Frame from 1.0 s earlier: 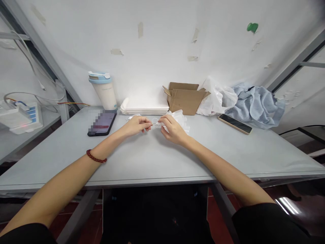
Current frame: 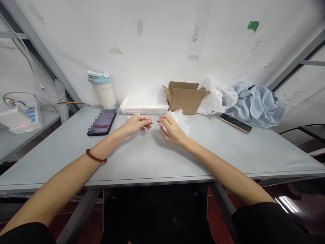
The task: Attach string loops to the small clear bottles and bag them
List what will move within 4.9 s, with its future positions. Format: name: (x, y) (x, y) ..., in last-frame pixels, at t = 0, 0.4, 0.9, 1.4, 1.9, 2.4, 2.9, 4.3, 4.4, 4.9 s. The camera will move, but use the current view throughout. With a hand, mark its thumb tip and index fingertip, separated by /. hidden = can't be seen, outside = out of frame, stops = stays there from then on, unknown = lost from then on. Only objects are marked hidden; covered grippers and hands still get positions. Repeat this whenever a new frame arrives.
small clear bottle with string loop: (160, 124) (161, 123) (161, 123) (161, 124) (161, 125) (161, 127) (161, 126) (147, 113) (143, 111) (137, 115)
left hand: (154, 121)/(152, 126) (153, 122)/(152, 126) (153, 123)/(152, 127) (153, 123)/(151, 128) (154, 125)/(153, 129) (155, 127)/(152, 130) (155, 125)/(153, 130) (139, 113)/(137, 117) (135, 111)/(133, 115) (129, 115)/(129, 117)
right hand: (162, 127)/(156, 124) (163, 125)/(157, 122) (163, 126)/(156, 122) (163, 127)/(156, 124) (163, 128)/(157, 125) (163, 129)/(157, 127) (162, 129)/(156, 126) (164, 124)/(161, 116) (165, 125)/(161, 120) (161, 126)/(161, 124)

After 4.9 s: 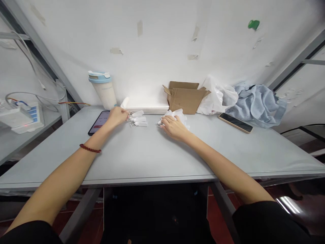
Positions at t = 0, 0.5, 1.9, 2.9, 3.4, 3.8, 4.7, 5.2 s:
left hand: (129, 115)/(129, 117) (132, 114)/(134, 112) (152, 125)/(152, 127) stops

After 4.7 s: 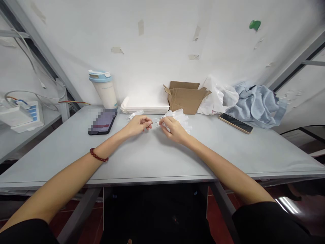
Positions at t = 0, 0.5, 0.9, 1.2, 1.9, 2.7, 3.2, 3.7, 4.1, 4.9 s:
small clear bottle with string loop: (161, 124) (162, 126) (162, 126) (160, 128) (160, 130) (160, 128) (160, 130) (160, 124) (141, 112) (140, 113)
left hand: (154, 123)/(153, 125) (155, 124)/(154, 127) (154, 126)/(153, 129) (154, 128)/(154, 130) (154, 130)/(155, 132) (155, 127)/(154, 130) (155, 131)/(154, 134) (153, 124)/(151, 127) (133, 113)/(133, 115) (131, 113)/(134, 112)
right hand: (162, 126)/(159, 127) (163, 128)/(160, 128) (162, 129)/(159, 129) (162, 130)/(158, 131) (161, 132)/(158, 134) (161, 130)/(158, 131) (161, 132)/(158, 134) (160, 128)/(160, 123) (167, 123)/(166, 122) (168, 126)/(168, 124)

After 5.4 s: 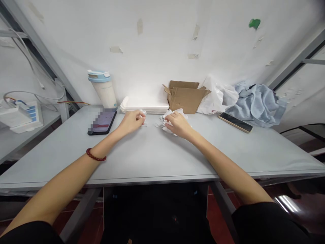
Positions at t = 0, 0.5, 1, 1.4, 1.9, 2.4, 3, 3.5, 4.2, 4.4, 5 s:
small clear bottle with string loop: (167, 120) (164, 123) (162, 124) (161, 125) (161, 125) (160, 127) (160, 122) (159, 124) (158, 123) (158, 122) (158, 125)
left hand: (145, 118)/(146, 119) (154, 123)/(152, 127) (155, 124)/(153, 127) (155, 123)/(154, 126) (156, 124)/(154, 126) (156, 126)/(155, 129) (154, 122)/(153, 124) (155, 123)/(153, 126) (152, 120)/(152, 124) (152, 119)/(152, 124) (154, 125)/(152, 129)
right hand: (166, 124)/(165, 121) (162, 124)/(161, 123) (160, 125)/(158, 123) (160, 126)/(158, 125) (160, 126)/(158, 125) (159, 127)/(158, 128) (160, 123)/(159, 124) (159, 125)/(158, 124) (158, 124)/(160, 128) (159, 124)/(161, 129) (159, 127)/(159, 130)

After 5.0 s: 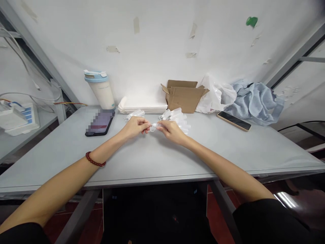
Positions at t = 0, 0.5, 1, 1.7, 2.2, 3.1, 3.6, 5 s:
small clear bottle with string loop: (157, 125) (157, 125) (158, 124) (139, 113) hidden hidden hidden hidden
left hand: (152, 125)/(150, 129) (153, 125)/(150, 129) (151, 124)/(149, 127) (132, 113)/(131, 115) (142, 120)/(141, 123) (150, 126)/(150, 128) (151, 126)/(151, 128) (153, 126)/(153, 128)
right hand: (157, 127)/(157, 130) (157, 126)/(157, 129) (157, 126)/(157, 124) (165, 124)/(166, 126) (166, 131)/(167, 130) (163, 126)/(163, 124) stops

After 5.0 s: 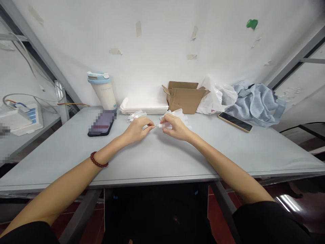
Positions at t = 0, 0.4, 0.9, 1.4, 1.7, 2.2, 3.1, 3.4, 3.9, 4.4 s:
small clear bottle with string loop: (165, 125) (164, 126) (164, 126) (163, 123) (163, 125) (164, 127) (165, 124) (162, 127) (141, 113) (140, 114)
left hand: (155, 127)/(154, 129) (154, 127)/(154, 130) (154, 126)/(154, 130) (154, 123)/(153, 126) (155, 125)/(154, 130) (156, 128)/(155, 132) (153, 121)/(152, 128) (156, 125)/(154, 130) (134, 111)/(134, 116) (133, 112)/(132, 114)
right hand: (165, 128)/(162, 126) (165, 130)/(162, 127) (163, 129)/(162, 126) (161, 127)/(161, 123) (161, 128)/(160, 125) (162, 129)/(161, 128) (162, 127)/(161, 124) (161, 128)/(159, 125) (170, 122)/(165, 120) (166, 129)/(166, 129)

